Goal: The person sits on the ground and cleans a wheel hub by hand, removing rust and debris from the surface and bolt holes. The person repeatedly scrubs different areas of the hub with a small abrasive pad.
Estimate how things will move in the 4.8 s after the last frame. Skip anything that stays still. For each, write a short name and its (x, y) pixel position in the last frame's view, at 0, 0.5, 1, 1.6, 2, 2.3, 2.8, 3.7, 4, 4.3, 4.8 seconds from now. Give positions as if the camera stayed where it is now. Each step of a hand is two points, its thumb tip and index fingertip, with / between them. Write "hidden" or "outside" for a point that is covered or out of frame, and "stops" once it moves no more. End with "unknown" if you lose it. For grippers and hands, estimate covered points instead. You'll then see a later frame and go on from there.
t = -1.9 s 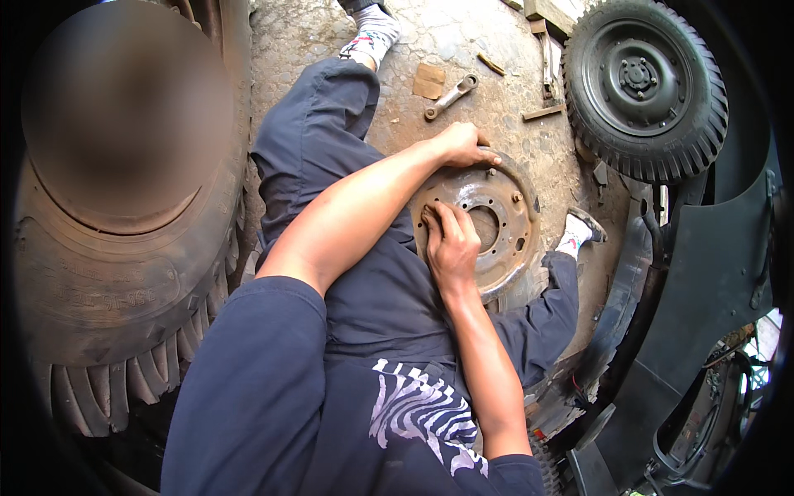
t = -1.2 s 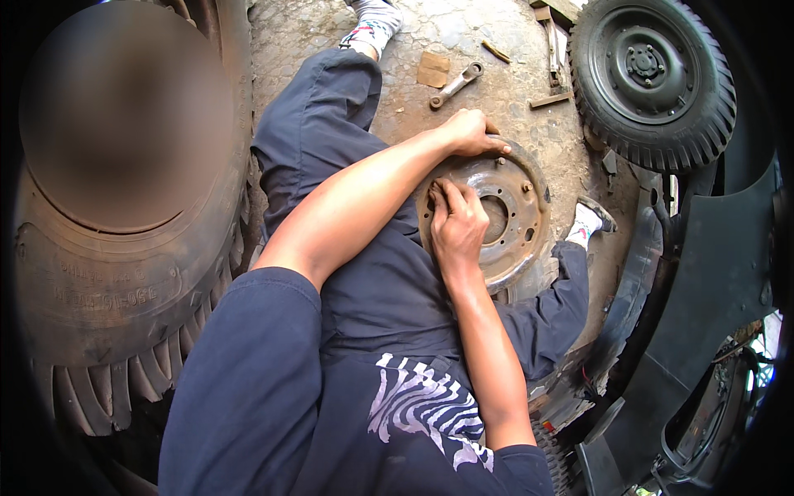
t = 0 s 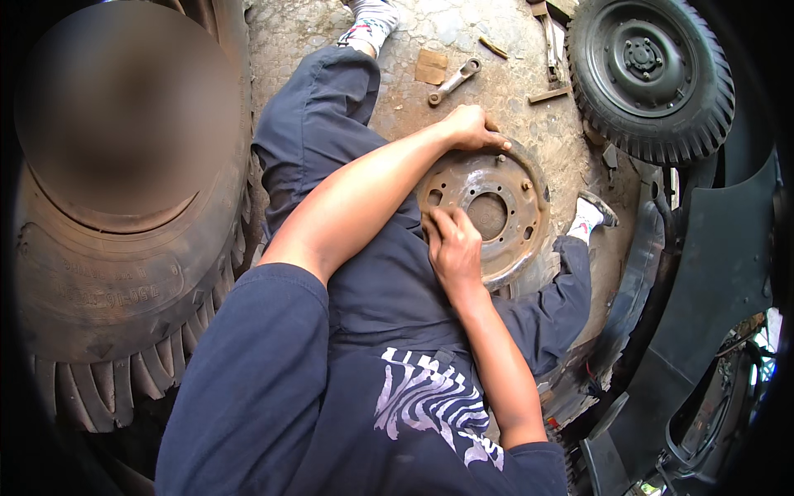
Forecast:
small brown abrasive pad: (428, 215) (426, 213) (435, 186) (426, 216) (426, 212) (429, 219) (434, 198) (499, 197) (516, 192) (527, 200) (539, 232)
left hand: (510, 150)/(496, 134) (514, 152)/(500, 136) (515, 153)/(499, 135) (515, 150)/(502, 138) (514, 150)/(502, 137) (509, 148)/(496, 137) (508, 148)/(492, 139) (509, 147)/(494, 137) (509, 146)/(491, 136) (493, 140)/(469, 129) (507, 131)/(485, 122)
right hand: (430, 217)/(431, 205) (432, 214)/(433, 206) (438, 192)/(440, 183) (431, 214)/(433, 205) (433, 211)/(434, 204) (431, 218)/(431, 210) (438, 194)/(441, 190) (506, 196)/(502, 189) (525, 196)/(520, 186) (538, 204)/(536, 195) (539, 228)/(545, 223)

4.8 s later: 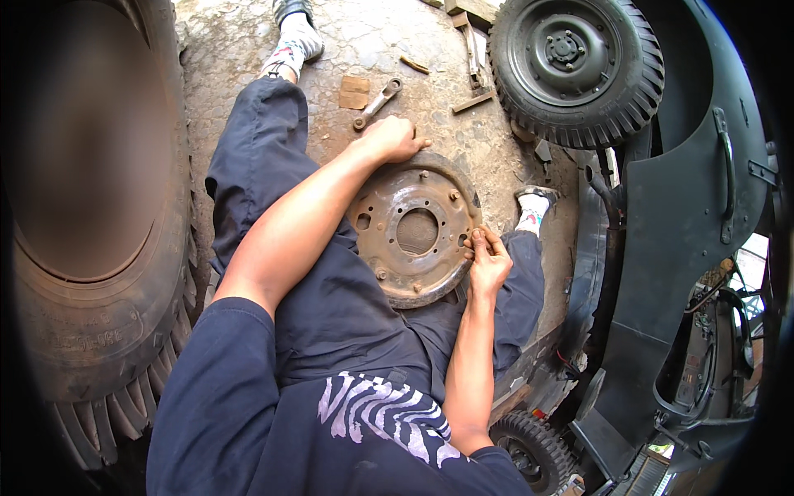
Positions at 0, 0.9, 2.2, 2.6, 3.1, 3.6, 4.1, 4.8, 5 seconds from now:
small brown abrasive pad: (475, 236) (450, 219) (455, 225) (437, 201) (473, 239) (473, 242) (475, 246) (479, 228) (472, 255)
left hand: (429, 145)/(408, 140) (443, 161)/(418, 156) (444, 165)/(421, 157) (447, 162)/(422, 156) (446, 160)/(426, 156) (447, 162)/(428, 158) (446, 162)/(431, 154) (441, 161)/(423, 154) (441, 160)/(422, 153)
right hand: (474, 232)/(480, 226) (451, 224)/(459, 211) (452, 225)/(460, 215) (438, 207)/(447, 194) (470, 242)/(479, 234) (469, 243)/(478, 238) (469, 243)/(476, 245) (475, 229)/(482, 228) (467, 253)/(474, 253)

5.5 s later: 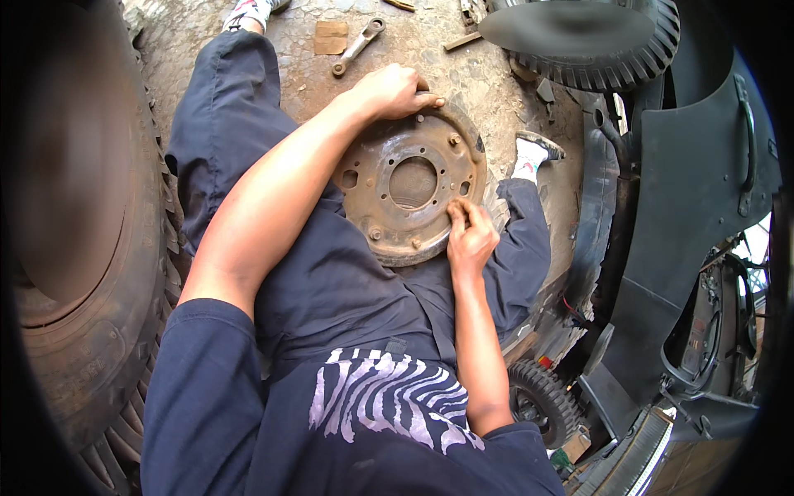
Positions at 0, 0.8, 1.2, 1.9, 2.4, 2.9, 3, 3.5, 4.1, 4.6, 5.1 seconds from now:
small brown abrasive pad: (455, 205) (454, 197) (434, 220) (446, 206) (455, 199) (425, 218) (456, 196) (410, 220) (403, 215) (427, 206) (388, 202)
right hand: (456, 208)/(460, 202) (456, 201)/(459, 194) (436, 222)/(438, 216) (450, 208)/(454, 201) (456, 202)/(456, 197) (430, 219)/(429, 214) (460, 197)/(461, 193) (421, 220)/(423, 215) (406, 220)/(406, 211) (427, 210)/(432, 203) (394, 205)/(396, 198)

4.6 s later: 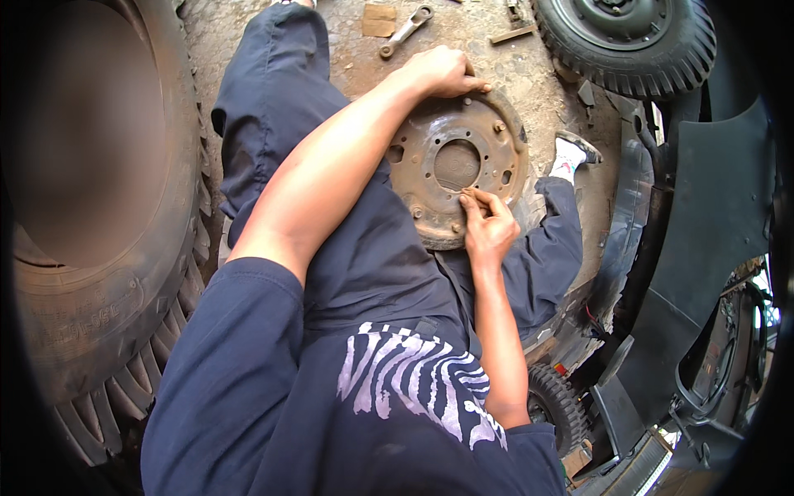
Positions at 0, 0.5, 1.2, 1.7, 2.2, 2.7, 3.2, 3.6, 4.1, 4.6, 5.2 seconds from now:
small brown abrasive pad: (466, 193) (428, 185) (434, 195) (425, 204) (428, 184) (442, 139) (432, 154) (425, 165) (435, 147) (434, 132) (435, 140)
right hand: (466, 197)/(472, 191) (434, 189)/(437, 181) (435, 197)/(441, 192) (429, 208)/(435, 202) (428, 186)/(438, 179) (440, 142)/(448, 143) (431, 155)/(440, 154) (429, 160)/(436, 163) (434, 148)/(441, 153) (433, 133)/(442, 137) (439, 140)/(449, 141)

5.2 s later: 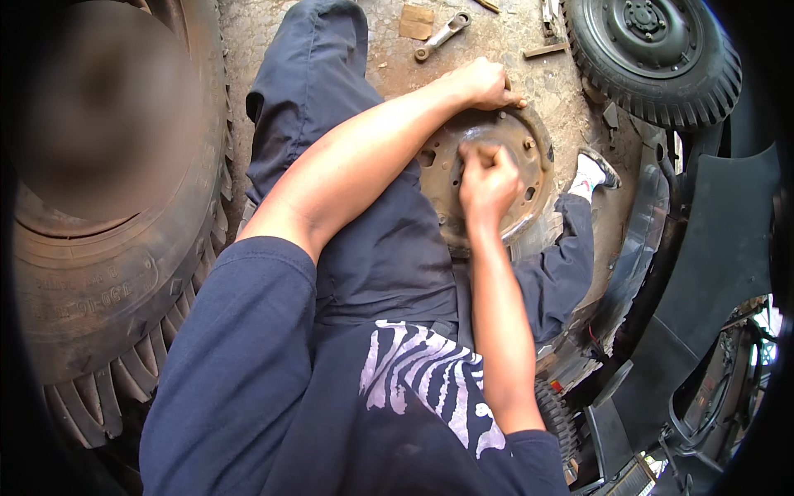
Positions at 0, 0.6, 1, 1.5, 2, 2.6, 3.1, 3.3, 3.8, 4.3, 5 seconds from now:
small brown abrasive pad: (465, 148) (457, 164) (469, 135) (455, 172) (458, 151) (465, 146) (454, 176) (465, 147) (503, 195) (525, 165) (517, 161)
left hand: (522, 104)/(498, 93) (526, 107)/(500, 95) (523, 106)/(497, 94) (521, 107)/(494, 96) (515, 106)/(489, 96) (525, 106)/(500, 93) (522, 108)/(497, 94) (521, 107)/(497, 96) (504, 91)/(471, 82) (444, 80)/(418, 58) (362, 171)/(344, 178)
right hand: (470, 148)/(479, 150) (460, 163)/(468, 166) (469, 135)/(479, 140) (459, 175)/(465, 177) (459, 153)/(468, 157) (462, 149)/(472, 153) (458, 168)/(467, 172) (465, 145)/(476, 152) (503, 194)/(504, 190) (531, 169)/(522, 160) (523, 168)/(513, 156)

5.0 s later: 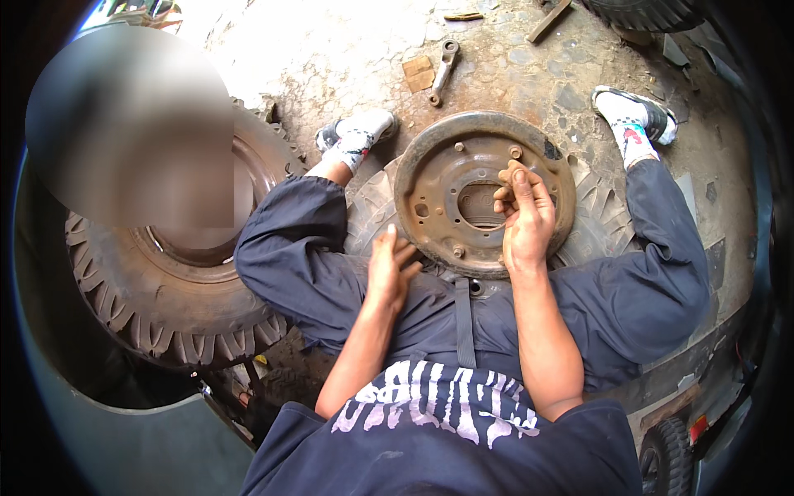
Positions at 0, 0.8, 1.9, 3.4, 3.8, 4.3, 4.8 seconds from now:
rusty round metal hub plate: (484, 197) (485, 199) (466, 206) (472, 189) (476, 188) stops
small brown abrasive pad: (514, 170) (530, 173) (530, 182) (474, 203) (489, 238) (488, 243) (490, 245)
left hand: (388, 226)/(397, 230) (413, 251)/(413, 243) (419, 198)/(393, 173) (463, 208)/(462, 201) (411, 193)/(379, 184) (412, 217)/(423, 212) (443, 239)/(459, 236)
right hand: (520, 175)/(512, 166) (535, 173)/(527, 163) (533, 185)/(538, 166) (471, 215)/(471, 203) (495, 240)/(490, 230) (494, 250)/(490, 239) (501, 254)/(487, 245)

